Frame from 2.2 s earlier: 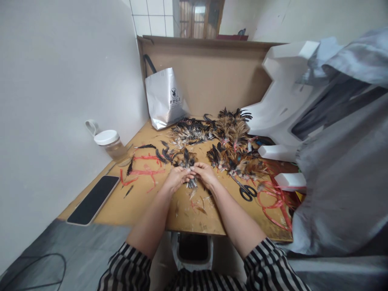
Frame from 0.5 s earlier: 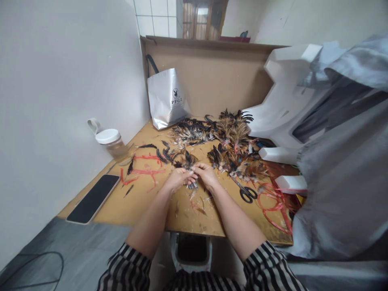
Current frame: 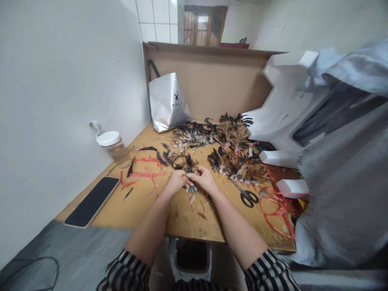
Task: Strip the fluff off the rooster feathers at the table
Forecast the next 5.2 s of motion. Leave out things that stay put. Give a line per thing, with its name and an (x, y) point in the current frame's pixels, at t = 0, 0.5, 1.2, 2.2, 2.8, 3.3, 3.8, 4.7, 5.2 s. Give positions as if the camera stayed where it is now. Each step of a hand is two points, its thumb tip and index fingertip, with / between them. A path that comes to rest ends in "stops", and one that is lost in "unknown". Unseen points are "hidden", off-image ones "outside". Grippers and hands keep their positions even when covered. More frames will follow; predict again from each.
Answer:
bunch of brown and black rooster feathers: (187, 165) (190, 167) (193, 167) (194, 160) (191, 162) (179, 158) (181, 160) (186, 164) (184, 164)
left hand: (194, 175)/(194, 178) (194, 179)/(196, 181) (194, 177)/(195, 179) (197, 171)/(195, 174) (193, 172)/(193, 173) (183, 167)/(184, 168) (186, 170)/(187, 170) (190, 175)/(192, 174) (189, 174)/(192, 173)
right hand: (189, 175)/(194, 176) (190, 175)/(190, 174) (190, 173)/(191, 172) (196, 167)/(199, 169) (197, 166)/(197, 169) (201, 171)/(201, 173) unknown

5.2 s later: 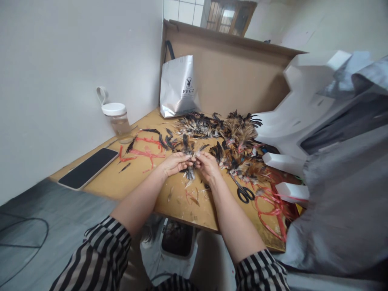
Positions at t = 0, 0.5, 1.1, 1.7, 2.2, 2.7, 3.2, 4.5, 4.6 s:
right hand: (197, 155)/(198, 157) (195, 156)/(195, 157) (190, 158)/(190, 159) (191, 156)/(190, 157) (191, 156)/(189, 157) (192, 156)/(193, 156) (195, 155)/(197, 159) (202, 163)/(201, 165) (204, 161)/(203, 164)

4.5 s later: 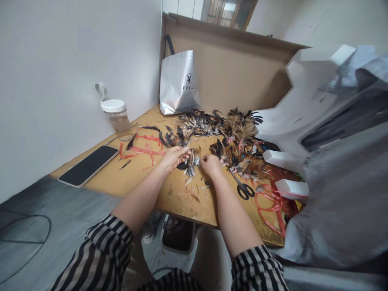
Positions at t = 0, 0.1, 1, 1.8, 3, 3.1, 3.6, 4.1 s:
right hand: (203, 160)/(202, 162) (204, 159)/(204, 161) (198, 162)/(198, 164) (194, 152)/(194, 152) (197, 155)/(197, 158) (194, 160)/(196, 164) (197, 169)/(197, 171) (190, 172)/(193, 173)

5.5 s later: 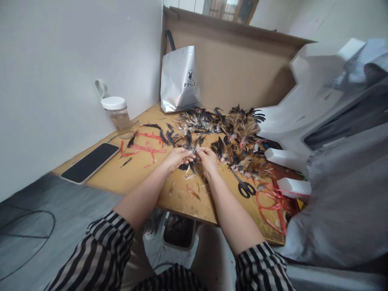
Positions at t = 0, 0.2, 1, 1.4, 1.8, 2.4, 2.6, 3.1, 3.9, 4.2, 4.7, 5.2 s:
right hand: (197, 149)/(198, 151) (197, 149)/(197, 150) (196, 149)/(198, 154) (196, 149)/(198, 153) (196, 150)/(197, 154) (196, 150)/(198, 155) (196, 152)/(199, 156) (194, 152)/(196, 157) (194, 171)/(196, 171) (198, 161)/(199, 164) (199, 149)/(201, 153) (198, 149)/(198, 153)

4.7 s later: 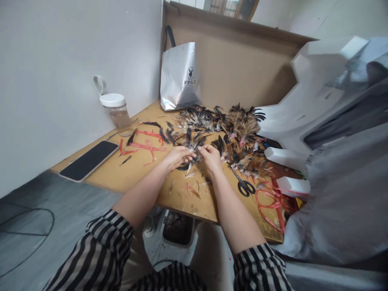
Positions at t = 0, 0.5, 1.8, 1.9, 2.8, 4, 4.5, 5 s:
right hand: (200, 147)/(201, 152) (198, 147)/(198, 151) (190, 163)/(194, 167) (190, 164)/(193, 166) (204, 150)/(203, 153) (198, 148)/(197, 150) (195, 153)/(195, 156) (193, 174)/(193, 174)

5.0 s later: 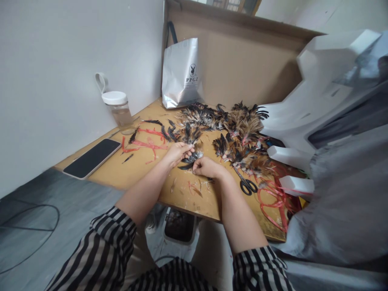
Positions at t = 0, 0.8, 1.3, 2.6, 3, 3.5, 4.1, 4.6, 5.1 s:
bunch of brown and black rooster feathers: (191, 136) (193, 139) (195, 142) (192, 140) (193, 139) (193, 139) (197, 141) (200, 145) (199, 144)
left hand: (194, 146)/(193, 150) (195, 148)/(195, 152) (196, 151)/(195, 155) (196, 149)/(194, 154) (197, 149)/(195, 154) (199, 150)/(198, 155) stops
right hand: (195, 172)/(195, 172) (200, 154)/(197, 155) (202, 151)/(200, 153) (209, 144)/(210, 142) (198, 147)/(197, 147) (199, 148)/(199, 151) stops

